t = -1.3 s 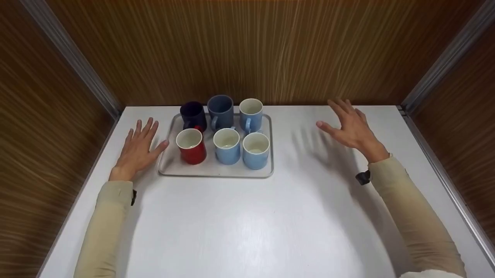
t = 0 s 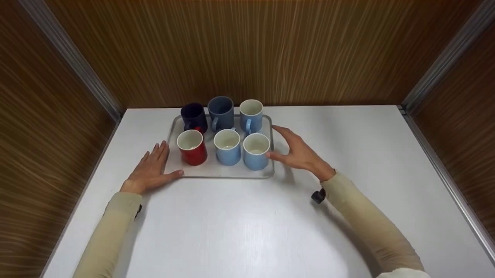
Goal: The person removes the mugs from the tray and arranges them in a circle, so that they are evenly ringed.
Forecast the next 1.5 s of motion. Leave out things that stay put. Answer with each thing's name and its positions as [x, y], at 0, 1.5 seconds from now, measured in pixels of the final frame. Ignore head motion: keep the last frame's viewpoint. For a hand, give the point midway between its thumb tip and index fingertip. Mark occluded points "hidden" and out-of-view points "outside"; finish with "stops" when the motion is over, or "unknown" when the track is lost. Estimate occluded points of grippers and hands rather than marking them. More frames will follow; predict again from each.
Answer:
right hand: [273, 138] [260, 146]

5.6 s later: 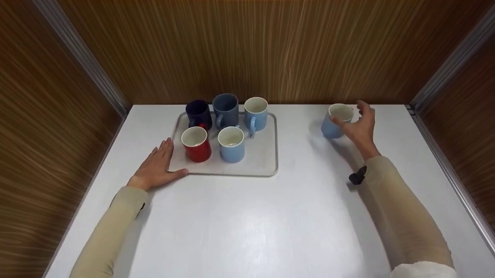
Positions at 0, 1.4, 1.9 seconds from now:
right hand: [348, 107] [258, 130] [241, 139]

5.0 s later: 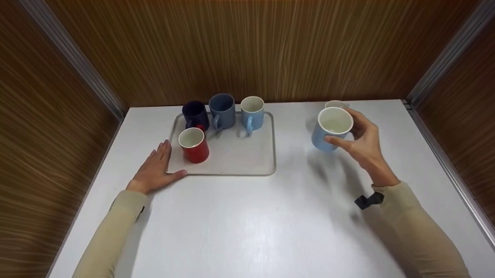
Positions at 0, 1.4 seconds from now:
light blue mug: [332, 128] [366, 134]
right hand: [336, 122] [372, 125]

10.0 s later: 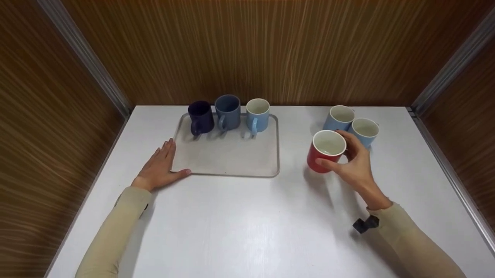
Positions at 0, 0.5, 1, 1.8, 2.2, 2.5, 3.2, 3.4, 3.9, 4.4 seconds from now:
red mug: [326, 151] [344, 153] [365, 158] [365, 162] [362, 160] [361, 158] stops
right hand: [331, 141] [348, 145] [371, 149] [372, 153] [370, 152] [369, 150] [367, 147] [367, 147] [371, 145] [366, 119]

